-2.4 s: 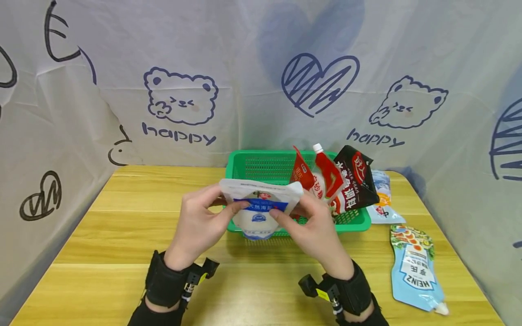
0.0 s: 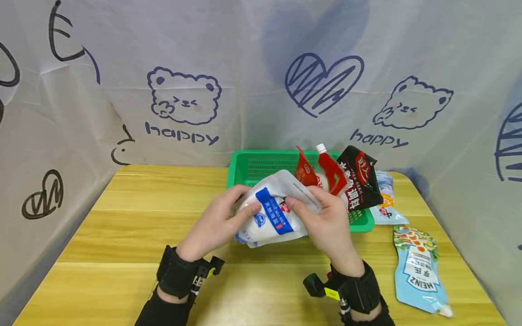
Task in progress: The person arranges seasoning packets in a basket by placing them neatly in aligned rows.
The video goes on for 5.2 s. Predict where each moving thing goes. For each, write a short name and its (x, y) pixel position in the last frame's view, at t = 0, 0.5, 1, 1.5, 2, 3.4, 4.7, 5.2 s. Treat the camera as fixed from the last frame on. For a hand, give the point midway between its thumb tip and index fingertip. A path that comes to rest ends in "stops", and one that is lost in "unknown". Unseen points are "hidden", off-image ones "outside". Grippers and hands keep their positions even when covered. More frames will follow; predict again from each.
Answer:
white and blue salt packet: (274, 210) (283, 178) (282, 173) (277, 182) (278, 188) (286, 186) stops
left hand: (259, 200) (239, 182) (237, 192) (233, 194) stops
right hand: (287, 195) (295, 165) (288, 154) (280, 165) (277, 170) (303, 161) (384, 188) unknown

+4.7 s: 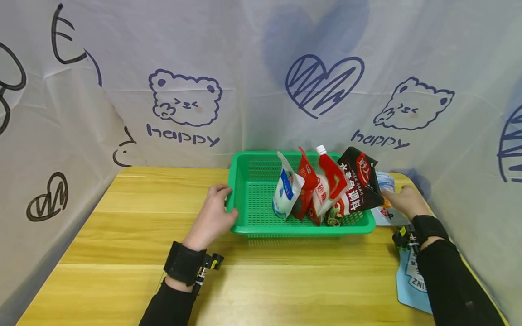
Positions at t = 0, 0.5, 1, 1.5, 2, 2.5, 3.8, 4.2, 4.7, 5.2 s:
light blue and orange salt packet: (387, 199) (387, 197) (387, 195) (397, 195) (411, 193) (421, 196) (272, 208) (275, 213) (262, 221) (260, 221)

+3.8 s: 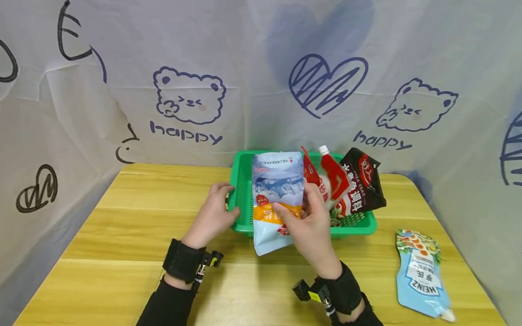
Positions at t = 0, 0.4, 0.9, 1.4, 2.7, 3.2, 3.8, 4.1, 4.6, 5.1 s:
light blue and orange salt packet: (277, 200) (278, 204) (264, 214) (262, 213) (253, 197) (257, 205) (260, 217) (260, 210) (261, 200) (263, 199)
left hand: (236, 194) (241, 178) (254, 188) (252, 188) (235, 180) (238, 185) (244, 199) (240, 195) (234, 187) (236, 186)
right hand: (279, 192) (279, 195) (265, 203) (263, 206) (271, 205) (277, 208) (276, 217) (282, 201) (283, 192) (283, 199)

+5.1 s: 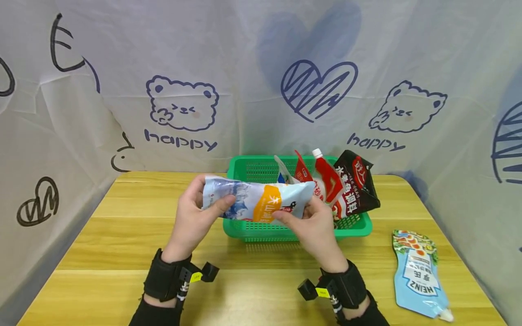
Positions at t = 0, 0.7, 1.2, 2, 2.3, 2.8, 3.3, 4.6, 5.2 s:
light blue and orange salt packet: (256, 202) (261, 214) (260, 218) (265, 196) (268, 198) (267, 207) (262, 215) (254, 247) (257, 233)
left hand: (229, 190) (243, 209) (245, 214) (244, 200) (248, 202) (256, 208) (255, 208) (249, 219) (248, 204)
right hand: (277, 202) (282, 207) (280, 208) (287, 194) (286, 196) (286, 198) (277, 205) (256, 230) (273, 219)

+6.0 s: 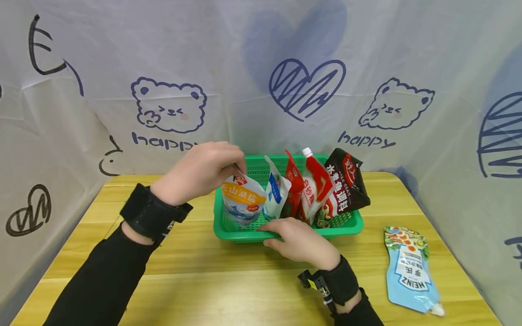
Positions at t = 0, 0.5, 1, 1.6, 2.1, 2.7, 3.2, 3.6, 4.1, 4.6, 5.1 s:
light blue and orange salt packet: (243, 199) (245, 197) (252, 194) (252, 197) (254, 197) (253, 192) stops
left hand: (241, 171) (243, 172) (252, 172) (253, 175) (255, 175) (247, 174) (224, 191) (222, 197) stops
right hand: (259, 233) (259, 233) (260, 233) (260, 232) (260, 233) (259, 232) (259, 232) (259, 233) (281, 218) (353, 210) (403, 239)

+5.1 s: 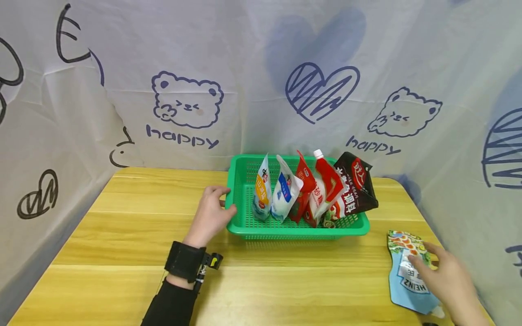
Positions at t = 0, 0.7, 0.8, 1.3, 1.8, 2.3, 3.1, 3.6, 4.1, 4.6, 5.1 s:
light blue Heinz pouch: (411, 271) (411, 271) (409, 271) (409, 269) (407, 259) (408, 246) (312, 213) (268, 212) (271, 213) (262, 221) (259, 218)
left hand: (232, 195) (232, 195) (232, 195) (232, 195) (233, 195) (233, 195) (232, 195) (232, 197) (238, 181) (244, 186) (240, 182)
right hand: (407, 242) (410, 267) (409, 266) (409, 259) (412, 244) (408, 233) (318, 203) (276, 202) (277, 203) (266, 209) (267, 208)

